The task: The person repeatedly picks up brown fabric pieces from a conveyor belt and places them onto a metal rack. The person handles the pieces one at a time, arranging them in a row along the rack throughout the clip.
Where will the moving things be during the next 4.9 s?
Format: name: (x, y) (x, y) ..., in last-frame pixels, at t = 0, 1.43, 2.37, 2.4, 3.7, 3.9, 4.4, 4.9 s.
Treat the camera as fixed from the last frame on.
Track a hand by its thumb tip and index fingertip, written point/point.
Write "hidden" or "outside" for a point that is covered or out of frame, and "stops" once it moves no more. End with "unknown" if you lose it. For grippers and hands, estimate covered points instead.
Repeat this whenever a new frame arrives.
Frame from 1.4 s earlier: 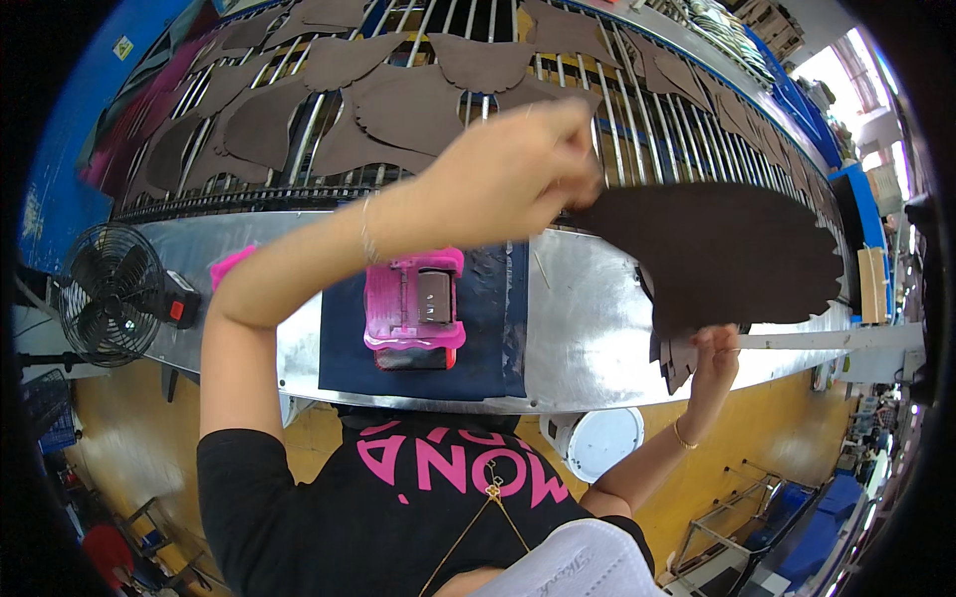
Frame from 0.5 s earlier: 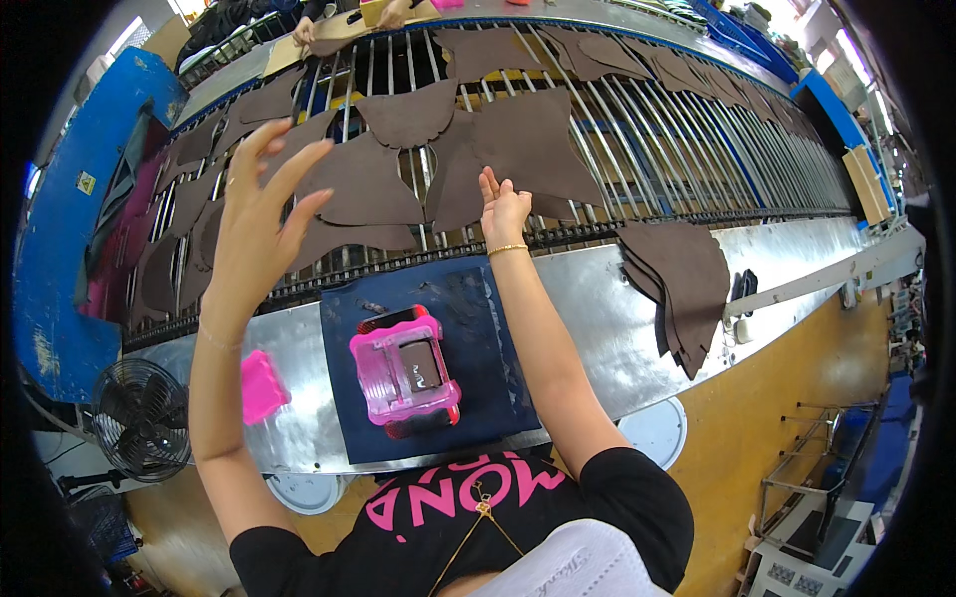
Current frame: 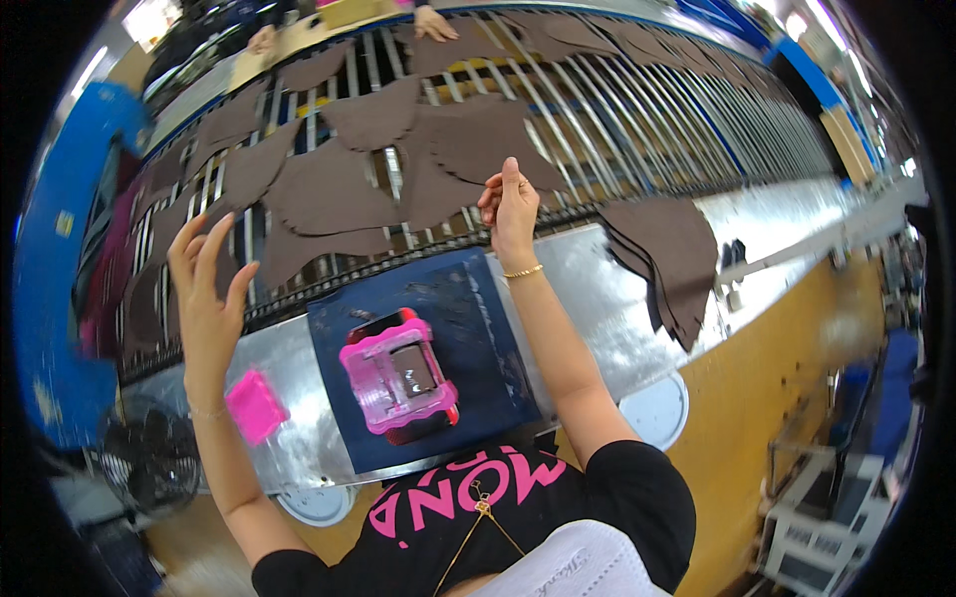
brown scalloped fabric piece: (669, 257) (353, 221) (563, 313) (578, 311) (557, 136) stops
brown scalloped fabric piece: hidden (639, 234) (639, 234) (639, 234) (673, 247) (670, 244) (676, 229) (391, 211)
left hand: (248, 264)/(231, 216) (213, 309)/(218, 307) (394, 369)/(390, 359) (411, 369)/(405, 360) (329, 344)/(314, 304) (338, 339)/(323, 297) (323, 349)/(306, 311) (253, 323)/(257, 304)
right hand: (519, 162)/(497, 185) (449, 317)/(457, 284) (599, 326)/(598, 322) (616, 328)/(616, 326) (686, 256)/(701, 264) (671, 289)/(702, 292) (692, 264)/(705, 261) (481, 280)/(501, 273)

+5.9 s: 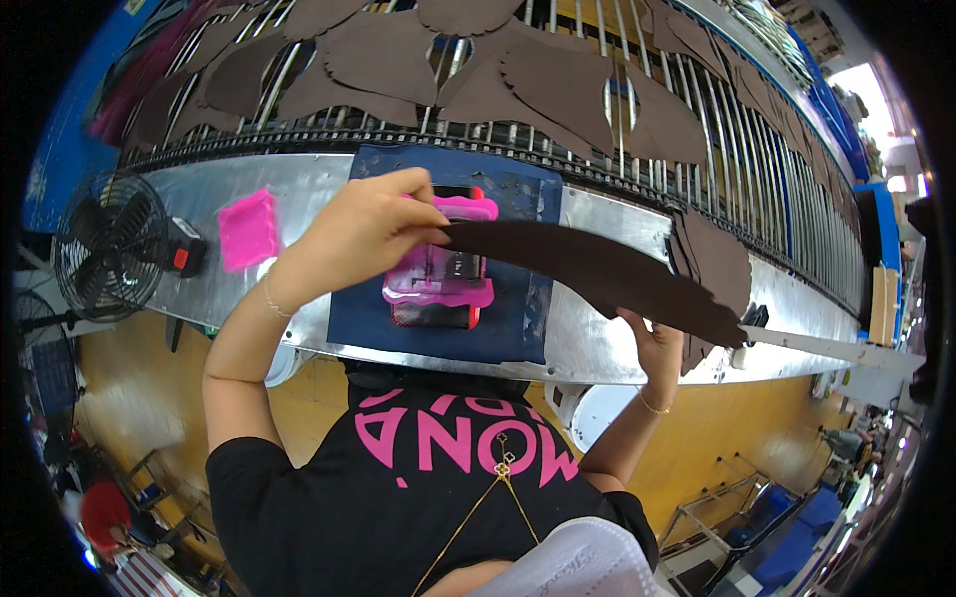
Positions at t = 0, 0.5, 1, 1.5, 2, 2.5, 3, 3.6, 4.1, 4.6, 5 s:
brown scalloped fabric piece: (612, 276) (759, 218) (677, 143) (654, 140) stops
brown scalloped fabric piece: (717, 261) (717, 261) (717, 261) (717, 261) (781, 284) (853, 230) (455, 88) (441, 223) (663, 281) (740, 189) (685, 96)
left hand: (431, 234)/(436, 221) (571, 204)/(587, 152) (327, 162)/(316, 118) (300, 179)/(290, 138) (335, 171)/(331, 124) (377, 168)/(378, 106) (239, 161)/(241, 147) (319, 219)/(316, 207) (514, 248)/(514, 234) (700, 71)/(725, 39) (421, 43)/outside
right hand: (623, 313)/(626, 301) (772, 284)/(781, 276) (723, 186)/(724, 178) (725, 242)/(739, 243) (703, 314)/(723, 333) (758, 282)/(765, 281) (513, 222)/(525, 183) (568, 269)/(549, 249) (686, 344)/(690, 340) (777, 266)/(775, 267) (659, 126)/(665, 123)

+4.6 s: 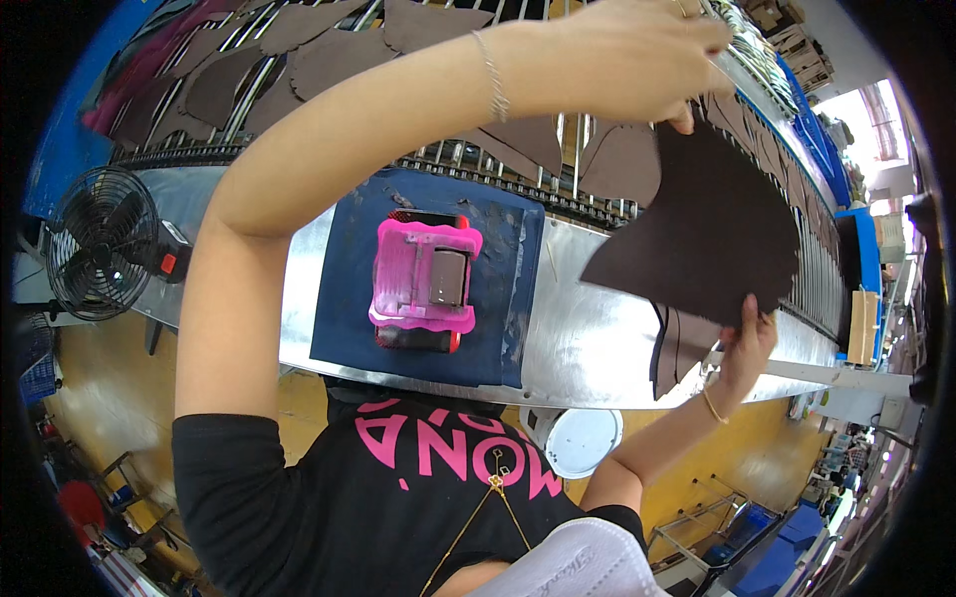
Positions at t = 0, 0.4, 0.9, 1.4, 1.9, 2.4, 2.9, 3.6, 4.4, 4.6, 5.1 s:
brown scalloped fabric piece: (710, 231) (665, 132) (624, 121) stops
brown scalloped fabric piece: (690, 340) (690, 340) (690, 340) (688, 302) (689, 304) (693, 307) (671, 146) (413, 161) (715, 283) (702, 241) (628, 168)
left hand: (682, 115)/(709, 84) (422, 77)/(438, 7) (275, 167)/(263, 117) (323, 172)/(318, 120) (304, 188)/(297, 135) (327, 198)/(324, 138) (396, 159)/(388, 97) (246, 223)/(247, 218) (582, 212)/(582, 198) (686, 153)/(686, 149) (656, 113)/(699, 87)
right hand: (749, 295)/(746, 295) (639, 158)/(645, 156) (656, 153)/(645, 157) (673, 339)/(695, 356) (674, 340)/(697, 365) (689, 344)/(703, 357) (709, 278)/(702, 276) (490, 274)/(488, 267) (704, 349)/(704, 352) (750, 325)/(773, 321) (619, 207)/(618, 200)

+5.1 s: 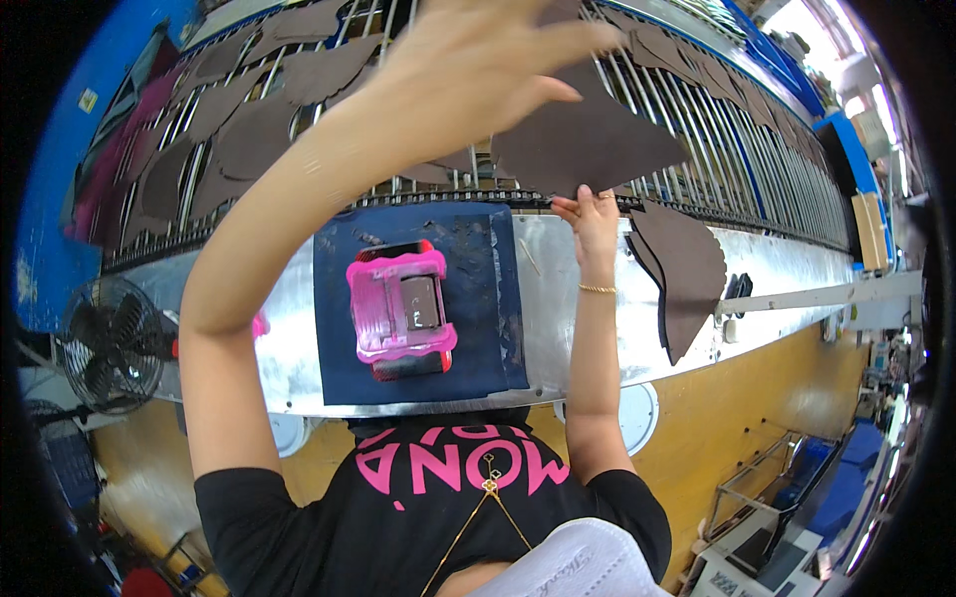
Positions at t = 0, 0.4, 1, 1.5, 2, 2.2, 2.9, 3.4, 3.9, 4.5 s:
brown scalloped fabric piece: (586, 142) (580, 119) (540, 120) stops
brown scalloped fabric piece: (687, 273) (687, 273) (687, 273) (690, 265) (552, 114) (367, 146) (408, 260) (601, 307) (593, 152) (442, 44)
left hand: (563, 83)/(597, 39) (314, 148)/(311, 86) (296, 201)/(279, 152) (314, 210)/(288, 157) (335, 179)/(318, 133) (240, 204)/(249, 193) (303, 286)/(302, 278) (476, 287)/(474, 280) (581, 32)/(581, 18) (258, 152)/(243, 107)
right hand: (584, 184)/(582, 178) (565, 149)/(565, 146) (673, 284)/(686, 292) (687, 305)/(702, 314) (649, 215)/(657, 208) (489, 232)/(504, 202) (525, 294)/(522, 283) (674, 322)/(675, 315) (703, 217)/(708, 206) (463, 86)/(477, 76)

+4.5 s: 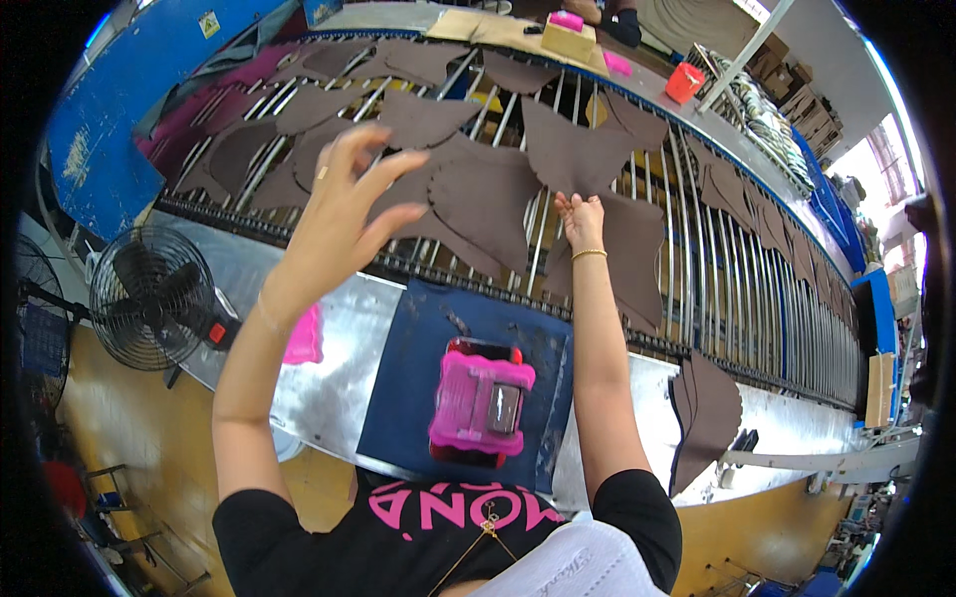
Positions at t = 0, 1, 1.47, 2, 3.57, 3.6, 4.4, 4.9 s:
brown scalloped fabric piece: (575, 152) (553, 167) stops
brown scalloped fabric piece: (710, 415) (717, 415) (712, 416) (754, 358) (712, 429) (711, 406) (694, 276) (684, 275)
left hand: (417, 211)/(424, 159) (378, 280)/(370, 237) (389, 288)/(385, 243) (473, 311)/(480, 254) (558, 409)/(567, 389) (567, 407)/(579, 383) (418, 314)/(424, 278) (431, 298)/(442, 278)
right hand: (576, 197)/(590, 191) (696, 440)/(710, 448) (691, 438)/(700, 456) (735, 409)/(736, 417) (697, 476)/(694, 477) (704, 470)/(704, 468) (691, 301)/(692, 306) (689, 450)/(710, 465)

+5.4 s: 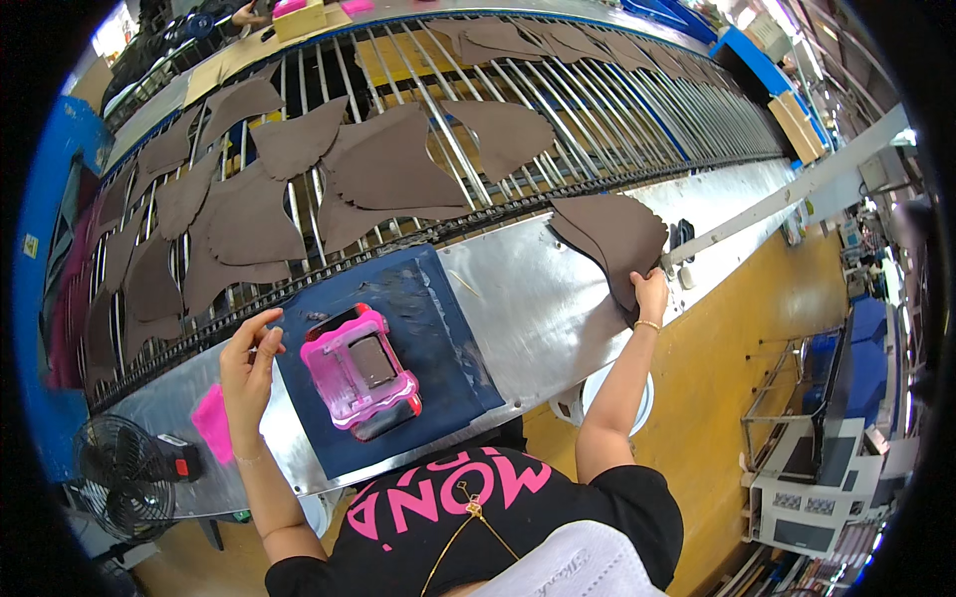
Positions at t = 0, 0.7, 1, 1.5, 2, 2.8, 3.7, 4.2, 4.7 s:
brown scalloped fabric piece: (615, 236) (311, 210) (262, 283) (404, 299) (584, 156) (519, 150) (504, 152) stops
brown scalloped fabric piece: hidden (572, 280) (572, 280) (572, 280) (572, 280) (572, 280) (600, 231) (602, 244) (497, 255)
left hand: (278, 331)/(279, 313) (224, 339)/(223, 318) (183, 410)/(176, 397) (290, 381)/(291, 371) (424, 303)/(410, 282) (247, 352)/(236, 332) (258, 345)/(253, 324) (265, 354)/(261, 335) (266, 344)/(258, 318)
right hand: (633, 271)/(647, 273) (428, 283)/(441, 268) (360, 349)/(358, 336) (478, 314)/(474, 303) (664, 215)/(666, 215) (569, 154)/(571, 146) (618, 270)/(652, 279) (626, 272)/(658, 287) (677, 240)/(686, 223)

